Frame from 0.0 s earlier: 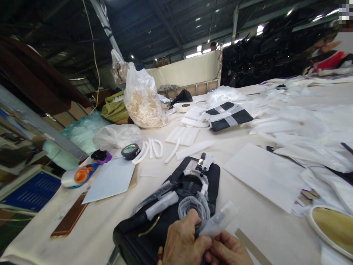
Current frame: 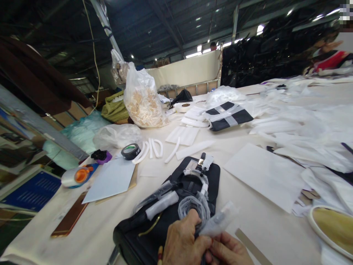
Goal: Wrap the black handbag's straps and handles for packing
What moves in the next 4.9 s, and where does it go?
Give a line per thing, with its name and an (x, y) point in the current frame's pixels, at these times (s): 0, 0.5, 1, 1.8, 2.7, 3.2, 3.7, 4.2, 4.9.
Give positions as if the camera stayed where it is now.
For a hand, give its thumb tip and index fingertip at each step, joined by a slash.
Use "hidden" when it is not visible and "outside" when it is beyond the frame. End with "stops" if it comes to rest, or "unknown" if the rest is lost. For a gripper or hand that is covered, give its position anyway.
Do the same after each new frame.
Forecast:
left hand: (202, 239)/(199, 235) (201, 239)/(203, 239) (198, 241)/(203, 240) (195, 246)/(202, 233) (199, 244)/(199, 236) (206, 240)/(204, 242) (202, 236)/(202, 244) (202, 236)/(202, 246) (193, 238)/(200, 239)

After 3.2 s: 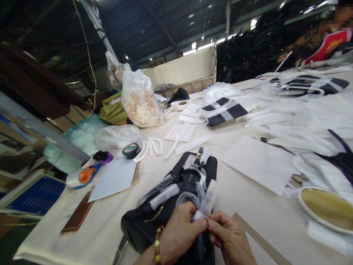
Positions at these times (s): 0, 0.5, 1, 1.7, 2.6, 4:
left hand: (205, 222)/(203, 224) (201, 220)/(201, 226) (201, 220)/(202, 227) (194, 222)/(200, 223) (193, 217)/(201, 221) (198, 221)/(203, 223)

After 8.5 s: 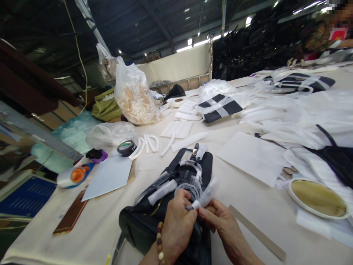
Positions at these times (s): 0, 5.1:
left hand: (194, 210)/(194, 200) (162, 160)/(165, 153)

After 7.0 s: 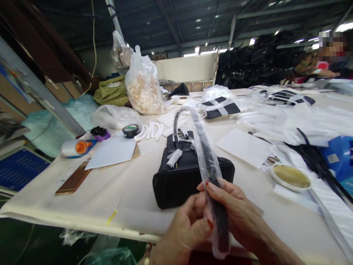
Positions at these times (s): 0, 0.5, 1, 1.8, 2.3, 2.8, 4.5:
long black strap in clear plastic sleeve: (208, 166) (202, 169) (195, 167) (191, 163) (190, 162) (176, 160) (182, 158)
right hand: (208, 184)/(202, 189) (194, 168)/(193, 172) (188, 168)/(185, 173) (182, 175)/(181, 180) (181, 160)/(180, 166) (166, 158)/(168, 164) (189, 169)/(190, 154)

